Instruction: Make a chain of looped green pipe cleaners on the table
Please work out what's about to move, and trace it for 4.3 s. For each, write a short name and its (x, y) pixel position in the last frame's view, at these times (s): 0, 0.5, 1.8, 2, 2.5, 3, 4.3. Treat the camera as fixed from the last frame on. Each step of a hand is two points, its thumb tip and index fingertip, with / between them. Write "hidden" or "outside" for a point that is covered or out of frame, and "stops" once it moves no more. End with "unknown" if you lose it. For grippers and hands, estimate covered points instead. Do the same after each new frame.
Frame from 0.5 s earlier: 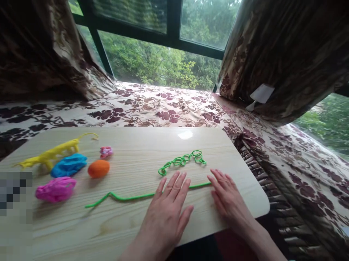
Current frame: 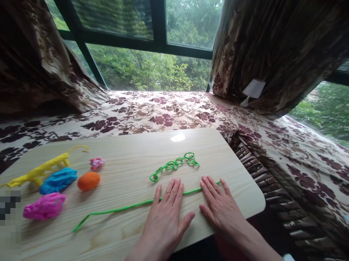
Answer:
long green clay strand: (153, 202) (153, 206) (160, 203) (156, 196) (157, 199) (156, 200) (159, 190)
left hand: (191, 213)/(185, 185) (190, 220)/(186, 189) (161, 237)/(159, 203) (161, 225)/(157, 195) (168, 219)/(161, 187) (194, 215)/(189, 186) (129, 225)/(130, 197)
right hand: (203, 205)/(201, 183) (206, 210)/(204, 187) (190, 218)/(190, 189) (187, 208)/(191, 182) (209, 188)/(208, 170) (206, 203)/(205, 180) (210, 194)/(205, 177)

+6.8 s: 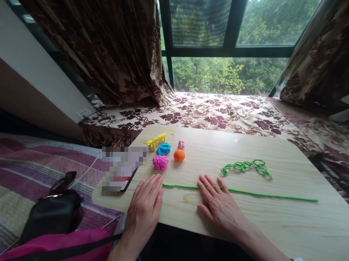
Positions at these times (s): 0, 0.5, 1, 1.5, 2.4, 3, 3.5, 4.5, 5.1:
long green clay strand: (230, 191) (233, 194) (234, 197) (232, 190) (226, 187) (222, 189) (236, 190) (225, 186) (228, 191)
left hand: (166, 193)/(168, 177) (185, 207)/(181, 180) (183, 214)/(180, 186) (190, 216)/(184, 185) (188, 200)/(190, 180) (167, 185)/(168, 180) (226, 201)/(232, 180) (283, 226)/(276, 195) (278, 234)/(277, 202)

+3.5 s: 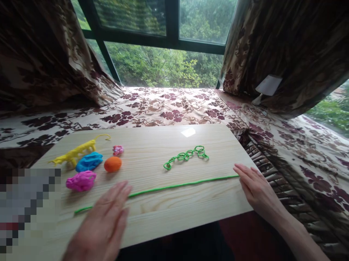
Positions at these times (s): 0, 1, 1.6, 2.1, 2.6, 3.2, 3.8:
left hand: (151, 206)/(154, 181) (209, 203)/(205, 178) (206, 211)/(205, 184) (206, 211)/(204, 184) (205, 215)/(204, 187) (244, 209)/(236, 182) (240, 195)/(230, 172)
right hand: (238, 180)/(230, 168) (227, 187)/(228, 168) (246, 177)/(242, 161) (237, 193)/(237, 173) (240, 197)/(241, 175) (243, 199)/(238, 179) (241, 191)/(239, 173)

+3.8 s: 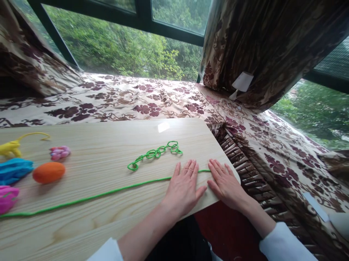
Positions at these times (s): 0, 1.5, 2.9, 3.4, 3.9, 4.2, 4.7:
long green clay strand: (125, 188) (127, 187) (132, 187) (119, 187) (116, 214) (111, 207) (115, 218)
left hand: (208, 192)/(200, 169) (193, 192)/(187, 168) (208, 206)/(201, 177) (157, 213)/(154, 182) (150, 232)/(152, 196) (149, 224)/(150, 190) (146, 241)/(149, 201)
right hand: (211, 186)/(210, 168) (208, 178)/(205, 160) (218, 191)/(217, 171) (174, 203)/(173, 177) (159, 230)/(154, 197) (160, 218)/(156, 189) (167, 224)/(160, 196)

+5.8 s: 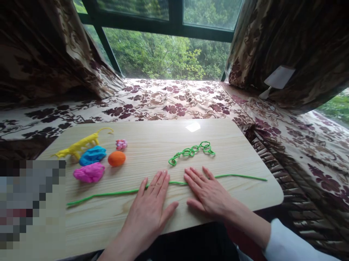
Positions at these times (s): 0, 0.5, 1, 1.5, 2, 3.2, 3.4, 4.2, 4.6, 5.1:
long green clay strand: (172, 183) (170, 181) (172, 188) (165, 201) (164, 205) (155, 195) (156, 200) (148, 207) (158, 203) (163, 186)
left hand: (175, 208)/(172, 180) (169, 203)/(165, 175) (112, 233)/(106, 201) (104, 237)/(101, 204) (91, 256)/(84, 217) (66, 254)/(51, 221) (74, 256)/(68, 220) unknown
right hand: (190, 206)/(186, 180) (190, 201)/(186, 175) (126, 230)/(127, 193) (127, 245)/(124, 205) outside/(115, 220) (86, 238)/(92, 199) outside/(70, 226) outside/(70, 233) outside/(71, 234) (132, 216)/(129, 187)

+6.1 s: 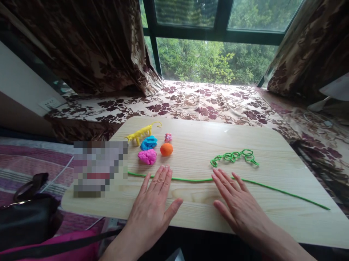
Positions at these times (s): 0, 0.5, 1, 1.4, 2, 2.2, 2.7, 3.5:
long green clay strand: (210, 181) (215, 175) (214, 174) (217, 178) (206, 184) (216, 183) (220, 181) (223, 176)
left hand: (182, 200)/(177, 171) (191, 203)/(189, 175) (198, 180)/(199, 172) (196, 183)/(198, 175) (249, 197)/(257, 177) (303, 222)/(298, 191) (294, 218)/(287, 188) (290, 221)/(285, 190)
right hand: (215, 199)/(211, 174) (242, 203)/(238, 179) (328, 203)/(318, 198) (336, 199)/(322, 194) (346, 195)/(329, 184) (312, 200)/(308, 181) (312, 208)/(311, 185) (321, 197)/(317, 178)

